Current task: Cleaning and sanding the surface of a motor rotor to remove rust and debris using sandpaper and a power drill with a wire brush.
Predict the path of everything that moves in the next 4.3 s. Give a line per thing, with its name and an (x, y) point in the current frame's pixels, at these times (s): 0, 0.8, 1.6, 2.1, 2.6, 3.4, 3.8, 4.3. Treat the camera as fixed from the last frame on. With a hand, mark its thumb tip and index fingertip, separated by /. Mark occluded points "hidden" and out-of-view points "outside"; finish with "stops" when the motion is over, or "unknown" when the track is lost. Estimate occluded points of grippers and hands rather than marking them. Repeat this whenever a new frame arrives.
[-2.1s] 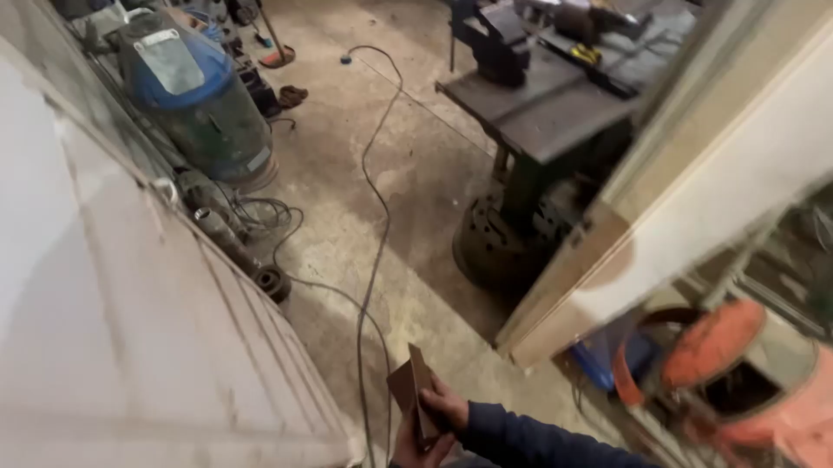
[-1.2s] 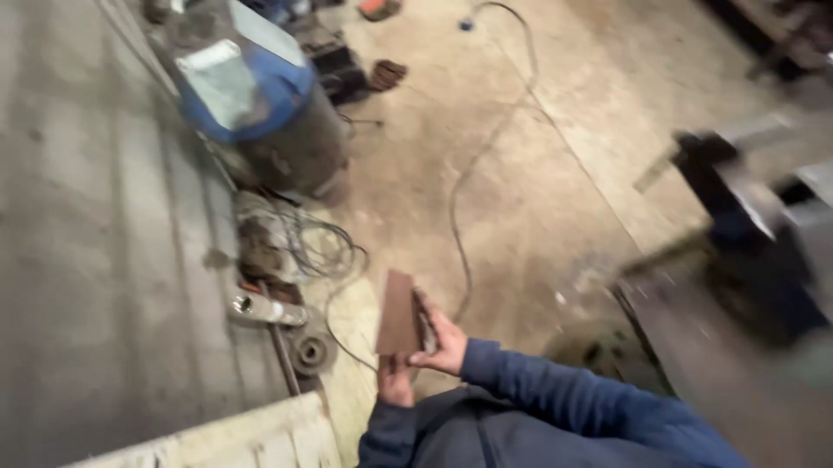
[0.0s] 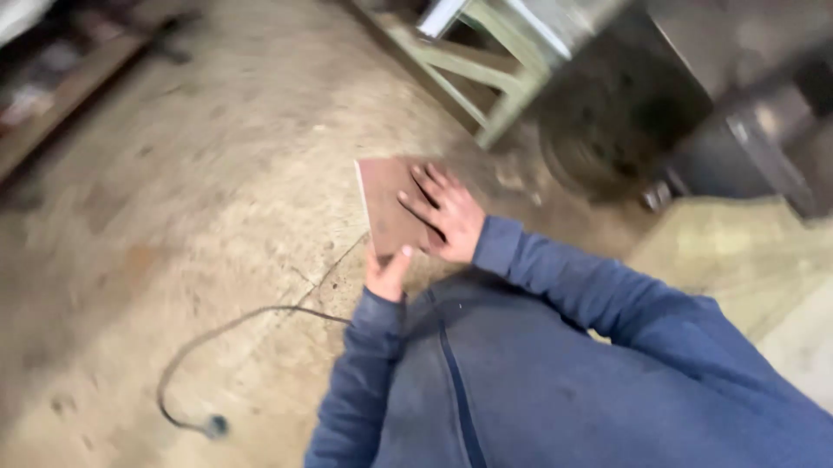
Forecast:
brown sandpaper sheet: (400, 205) outside outside outside outside outside outside outside
rusty motor rotor with steel shaft: (512, 149) (512, 149) outside (463, 3) (459, 10) outside outside outside
left hand: (407, 252)/(393, 225) outside outside outside outside outside outside outside
right hand: (420, 241)/(402, 192) (406, 4)/outside outside outside outside outside outside outside

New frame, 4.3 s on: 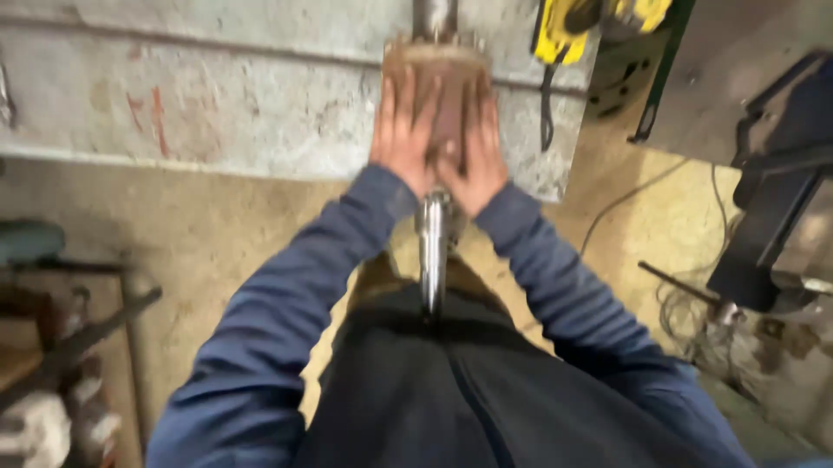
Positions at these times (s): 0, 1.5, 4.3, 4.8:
brown sandpaper sheet: (440, 124) (431, 109) (423, 130) (428, 195)
rusty motor rotor with steel shaft: (436, 120) (433, 131) (426, 166) (424, 156)
left hand: (448, 178)/(432, 120) (435, 144)/(415, 86) (429, 149)/(392, 96) (435, 170)/(411, 118)
right hand: (437, 169)/(471, 102) (424, 149)/(458, 86) (411, 172)/(441, 103) (425, 189)/(456, 131)

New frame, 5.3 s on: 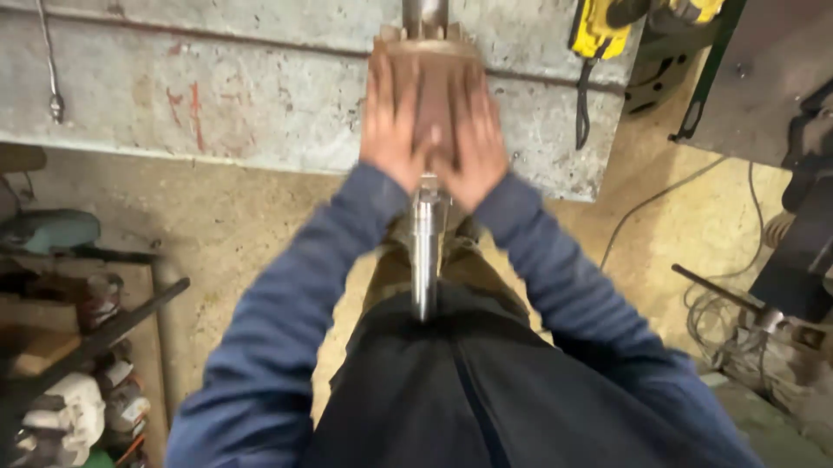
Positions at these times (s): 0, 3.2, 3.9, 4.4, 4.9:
brown sandpaper sheet: (431, 114) (419, 86) (392, 57) (367, 75) (374, 112)
rusty motor rotor with steel shaft: (428, 110) (419, 118) (396, 102) (367, 80) (369, 85)
left hand: (435, 146)/(413, 87) (414, 153)/(376, 85) (402, 84)/(368, 26) (373, 106)/(337, 46) (375, 121)/(349, 62)
right hand: (429, 169)/(461, 99) (401, 169)/(420, 105) (401, 95)/(419, 32) (381, 103)/(398, 41) (382, 140)/(401, 82)

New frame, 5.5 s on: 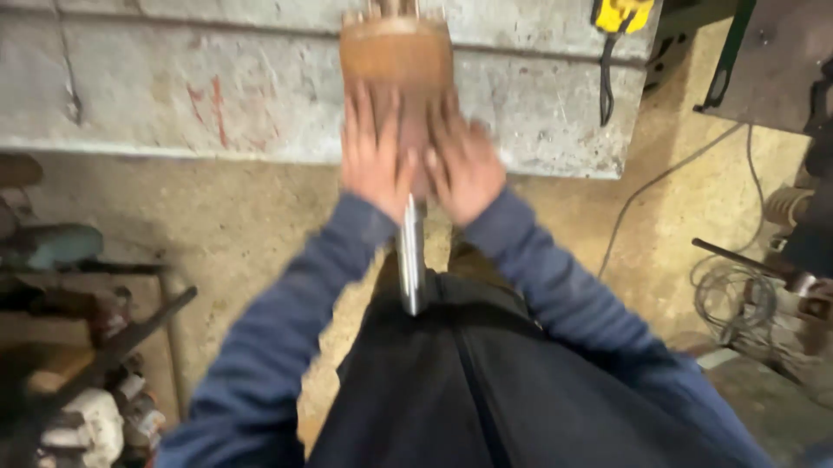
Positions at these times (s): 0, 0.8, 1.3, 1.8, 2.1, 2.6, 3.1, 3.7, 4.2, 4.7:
brown sandpaper sheet: (407, 140) (420, 149) (422, 105) (426, 165) (423, 165) (436, 155) (415, 89) (426, 150) (458, 112) (469, 109)
rusty motor rotor with steel shaft: (402, 104) (414, 118) (426, 130) (421, 133) (416, 131) (429, 139) (418, 126) (425, 120) (459, 135) (471, 114)
left hand: (413, 150)/(389, 96) (420, 158)/(399, 104) (428, 134)/(401, 83) (425, 172)/(402, 122) (429, 164)/(397, 114) (452, 169)/(421, 121) (427, 107)/(395, 65) (441, 154)/(405, 110) (469, 130)/(442, 80) (474, 136)/(445, 86)
right hand: (433, 138)/(441, 90) (437, 171)/(443, 127) (442, 132)/(443, 91) (442, 161)/(445, 119) (443, 174)/(444, 134) (449, 151)/(453, 111) (431, 102)/(433, 67) (443, 151)/(445, 102) (473, 134)/(481, 86) (486, 126)/(493, 74)

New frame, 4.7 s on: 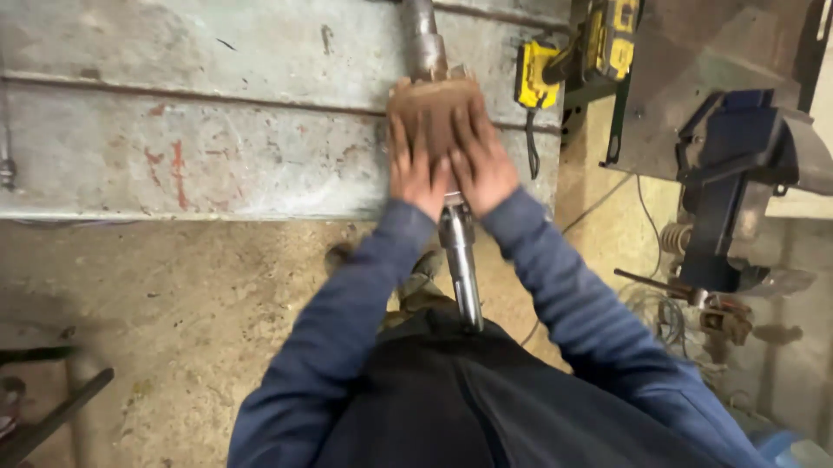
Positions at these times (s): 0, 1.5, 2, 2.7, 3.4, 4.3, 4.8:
brown sandpaper sheet: (441, 137) (476, 179) (478, 160) (488, 170) (489, 180) (465, 135) (453, 121)
rusty motor rotor with steel shaft: (444, 140) (471, 141) (476, 149) (487, 146) (485, 156) (464, 152) (457, 153)
left hand: (445, 160)/(418, 118) (473, 188)/(455, 146) (473, 166)/(453, 126) (485, 190)/(470, 146) (506, 204)/(496, 159) (468, 159)/(455, 109) (458, 147)/(443, 97)
right hand: (459, 149)/(463, 105) (494, 179)/(498, 141) (495, 155)/(499, 117) (506, 175)/(512, 141) (517, 196)/(526, 159) (491, 151)/(498, 120) (477, 139)/(480, 109)

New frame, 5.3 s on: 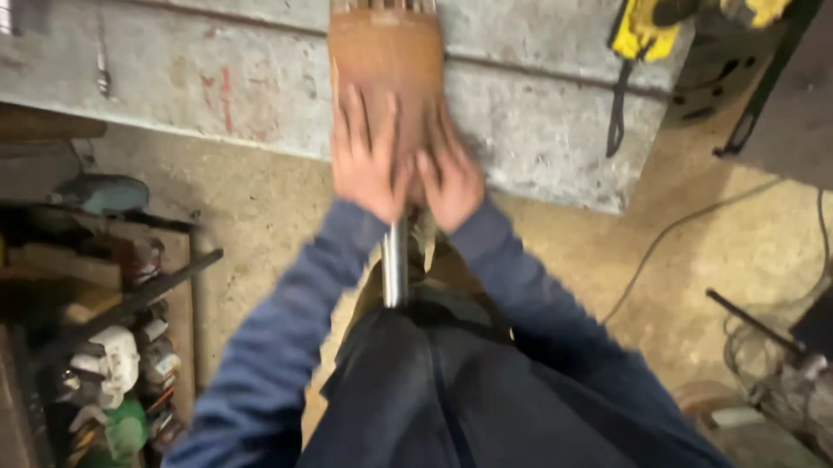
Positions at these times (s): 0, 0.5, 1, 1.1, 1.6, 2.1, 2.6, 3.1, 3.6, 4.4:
brown sandpaper sheet: (392, 137) (365, 123) (335, 130) (336, 87) (323, 154) (325, 124) (321, 110) (299, 142) (304, 104) (273, 153)
rusty motor rotor with steel shaft: (389, 97) (362, 109) (334, 125) (329, 120) (330, 117) (325, 117) (322, 118) (293, 111) (302, 138) (278, 118)
left hand: (414, 155)/(390, 100) (381, 151)/(357, 89) (342, 159)/(322, 91) (348, 122)/(330, 52) (335, 171)/(316, 107) (333, 169)/(323, 107) (339, 148)/(304, 81) (322, 171)/(301, 104) (316, 148)/(291, 84) (283, 148)/(245, 81)
right hand: (425, 151)/(433, 108) (390, 142)/(403, 95) (348, 156)/(370, 111) (351, 119)/(376, 77) (340, 167)/(359, 130) (339, 163)/(361, 126) (332, 123)/(349, 80) (307, 147)/(323, 107) (315, 129)/(328, 91) (283, 113)/(295, 69)

